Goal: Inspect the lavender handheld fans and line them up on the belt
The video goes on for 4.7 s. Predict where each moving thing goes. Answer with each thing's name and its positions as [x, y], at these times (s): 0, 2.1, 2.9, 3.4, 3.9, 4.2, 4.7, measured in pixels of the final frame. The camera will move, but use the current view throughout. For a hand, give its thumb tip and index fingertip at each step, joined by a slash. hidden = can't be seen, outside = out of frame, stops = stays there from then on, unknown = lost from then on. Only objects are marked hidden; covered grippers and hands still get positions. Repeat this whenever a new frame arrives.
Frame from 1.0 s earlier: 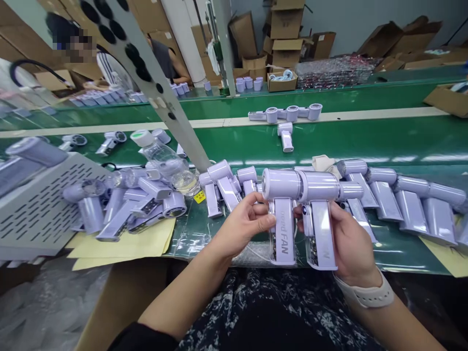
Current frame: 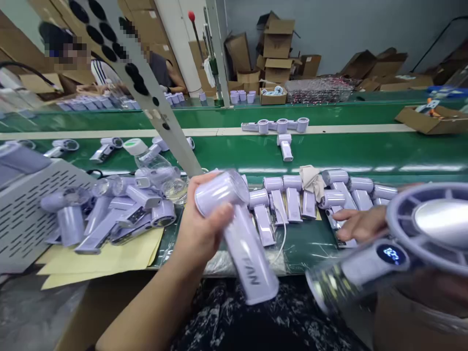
lavender handheld fan: hidden [216, 225] [191, 214] [188, 219] [174, 222] [188, 230] [183, 220]
lavender handheld fan: [285, 146] [291, 141] [211, 194] [208, 201] [208, 199] [210, 203] [216, 201]
white charging cable: [280, 249] [280, 249] [257, 288] [230, 315] [230, 306] [235, 302] [253, 269]
left hand: [242, 209]/[220, 182] [237, 237]/[226, 223] [161, 215]/[213, 206] [173, 224]/[218, 215] [155, 218]/[211, 220] [165, 239]/[221, 227] [155, 221]/[210, 220]
right hand: [407, 237]/[373, 201] [281, 150]/[282, 147] [260, 232]/[260, 236] [243, 242]/[249, 264] [243, 245]/[248, 268] [249, 237]/[255, 263] [294, 186]/[294, 187]

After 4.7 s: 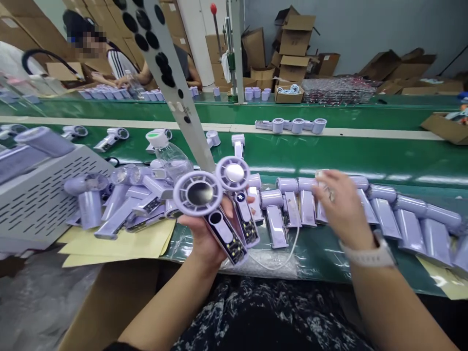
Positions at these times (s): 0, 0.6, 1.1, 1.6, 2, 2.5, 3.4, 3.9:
lavender handheld fan: [211, 213] [258, 237] [252, 231] [249, 196] [258, 207] [264, 207] [274, 219] [280, 217]
lavender handheld fan: [239, 196] [284, 244] [282, 232] [301, 224] [315, 219] [307, 218] [314, 227] [321, 224]
white wiping cloth: [325, 185] [306, 217] [309, 182] [314, 183] [318, 184] stops
left hand: [180, 211]/[229, 214] [244, 228]/[273, 258] [234, 213]/[264, 245] [257, 208]/[262, 200] [272, 221]/[274, 209] [265, 202]/[272, 209] [290, 233]/[289, 222] [278, 222]/[276, 213]
right hand: [312, 186]/[310, 187] [290, 226]/[277, 189] [306, 183]/[313, 171] unknown

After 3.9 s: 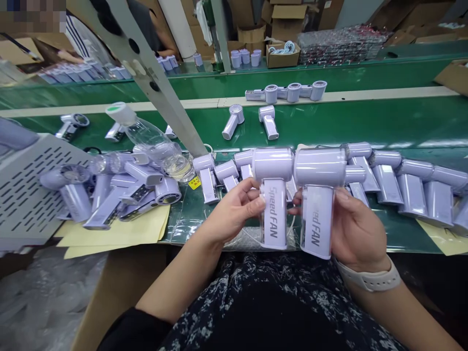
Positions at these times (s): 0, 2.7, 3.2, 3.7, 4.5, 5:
lavender handheld fan: [319, 197] outside hidden hidden hidden hidden
lavender handheld fan: [268, 121] [268, 121] [268, 121] [244, 94] [251, 170] [223, 170]
lavender handheld fan: [233, 120] [233, 120] [233, 120] [225, 95] [229, 182] [199, 180]
white charging cable: [252, 239] [252, 239] [252, 239] [252, 239] [252, 239] [272, 256]
right hand: [329, 186]/[313, 179] outside [380, 118]/[386, 114] [257, 126]/[262, 122] [280, 186]/[269, 184] [281, 203]/[282, 199]

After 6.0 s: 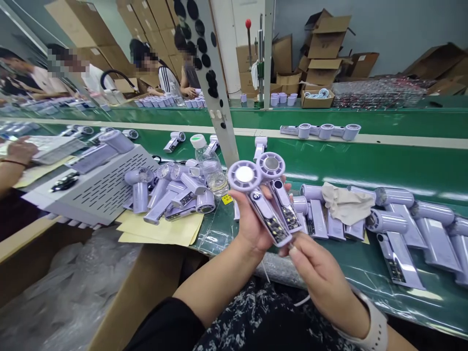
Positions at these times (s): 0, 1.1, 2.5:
lavender handheld fan: [279, 187] [327, 205] [372, 225]
lavender handheld fan: [257, 197] hidden [346, 216]
white charging cable: [296, 303] [294, 273] [294, 273]
right hand: [286, 245]/[279, 258] [318, 231]/[310, 208] [368, 223]/[345, 223]

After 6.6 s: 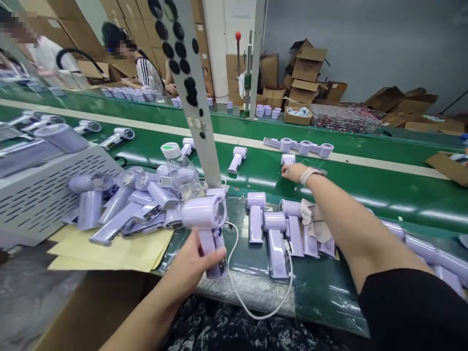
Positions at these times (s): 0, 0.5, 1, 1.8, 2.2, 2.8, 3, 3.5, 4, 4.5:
lavender handheld fan: [208, 230] [236, 229] [241, 227] [229, 238] [233, 254] [290, 265] [258, 221] [272, 238] [271, 237] [286, 256]
lavender handheld fan: [287, 164] [258, 218] [263, 218] [254, 222] [262, 228] [294, 210] [333, 236] [331, 245] [322, 246] [328, 254]
white charging cable: [260, 317] [260, 317] [267, 324] [269, 346] [264, 341] [278, 314] [283, 305] [283, 305] [283, 305] hidden
left hand: [222, 241]/[217, 232] [220, 216]/[244, 222] [212, 215]/[251, 221] [202, 221]/[243, 233] [199, 252]/[250, 251] [280, 286]/[278, 230] [256, 228]/[262, 224] [285, 268]/[276, 235] [276, 252]/[274, 231] [285, 247]/[277, 238]
right hand: [276, 168]/[276, 166] [289, 252]/[288, 223] [290, 275]/[280, 271] [261, 285]/[253, 304] [274, 271]/[273, 304] [303, 266]/[294, 234] [316, 261]/[315, 238] [321, 271]/[317, 249] [322, 261]/[311, 247] [345, 256]/[309, 266]

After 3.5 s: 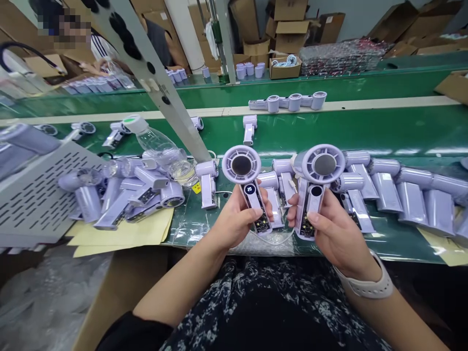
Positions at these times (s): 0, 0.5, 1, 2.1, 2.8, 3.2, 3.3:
lavender handheld fan: [248, 185] [248, 187] [260, 196] [275, 198] [256, 211] [232, 228] [238, 227]
lavender handheld fan: [316, 185] [312, 188] [309, 192] [329, 206] [343, 205] [356, 205] [357, 205]
left hand: [268, 211]/[260, 187] [258, 200]/[259, 185] [259, 190]/[259, 188] [277, 202]/[283, 189] unknown
right hand: [304, 209]/[302, 192] [306, 201]/[298, 192] [325, 189]/[293, 207] [338, 193]/[319, 187] unknown

